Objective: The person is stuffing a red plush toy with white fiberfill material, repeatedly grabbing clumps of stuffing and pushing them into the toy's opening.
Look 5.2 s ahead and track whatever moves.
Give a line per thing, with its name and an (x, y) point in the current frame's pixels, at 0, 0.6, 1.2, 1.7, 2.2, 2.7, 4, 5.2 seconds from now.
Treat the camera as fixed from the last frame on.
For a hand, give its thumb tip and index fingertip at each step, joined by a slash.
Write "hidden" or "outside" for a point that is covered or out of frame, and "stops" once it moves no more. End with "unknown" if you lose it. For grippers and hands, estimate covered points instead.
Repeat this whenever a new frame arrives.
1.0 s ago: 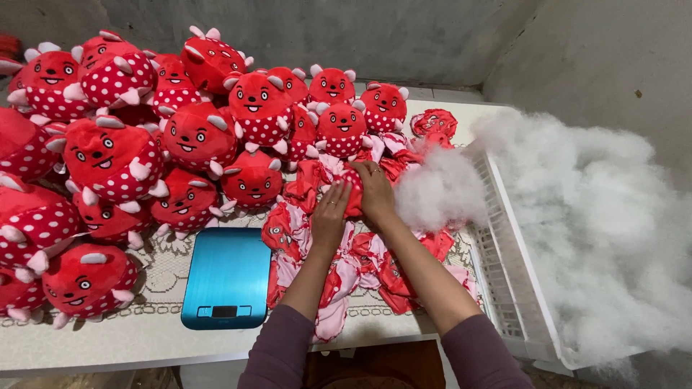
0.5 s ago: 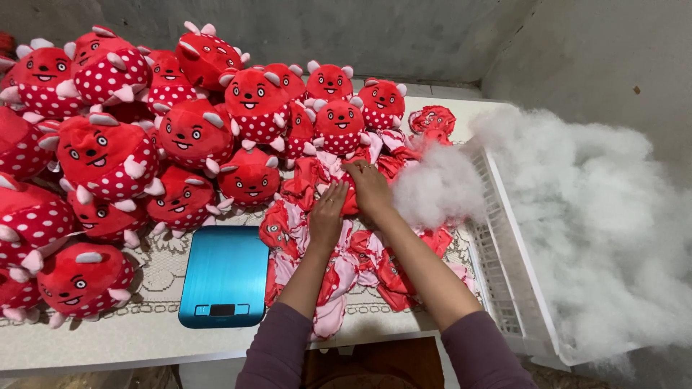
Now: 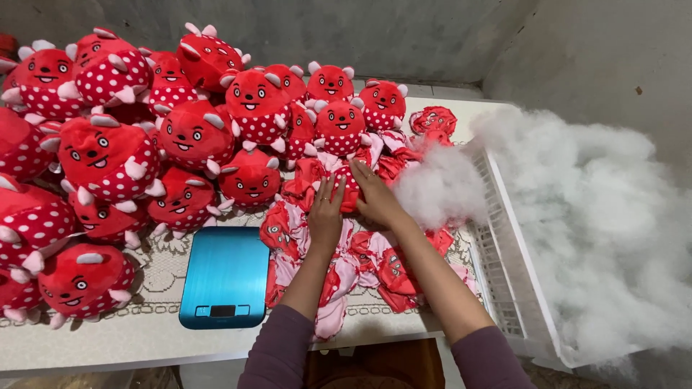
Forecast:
small tuft of white fiberfill: hidden hidden hidden hidden hidden hidden (411, 185) (400, 196)
left hand: (337, 199)/(344, 179) (338, 204)/(348, 180) (346, 201)/(346, 179) (345, 202)/(338, 176) (344, 207)/(345, 188) (347, 205)/(348, 191) (354, 209)/(355, 184) (387, 192)/(389, 188)
right hand: (361, 201)/(349, 164) (363, 188)/(353, 165) (357, 197)/(352, 173) (357, 191)/(352, 175) (352, 199)/(353, 193) (360, 195)/(351, 189) (399, 196)/(396, 182) (405, 214)/(406, 185)

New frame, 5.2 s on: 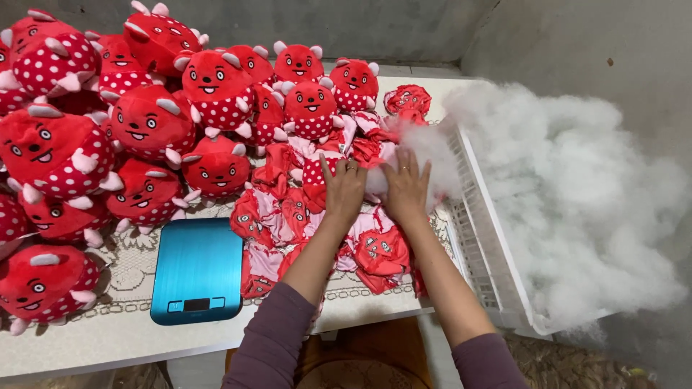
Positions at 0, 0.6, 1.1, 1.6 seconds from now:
small tuft of white fiberfill: (376, 179) (379, 181) (361, 178) (348, 177)
left hand: (362, 175)/(365, 171) (371, 178)/(371, 175) (374, 182)/(354, 167) (357, 183)/(347, 156)
right hand: (383, 197)/(382, 167) (389, 180)/(384, 173) (388, 192)/(391, 163) (347, 177)/(340, 158)

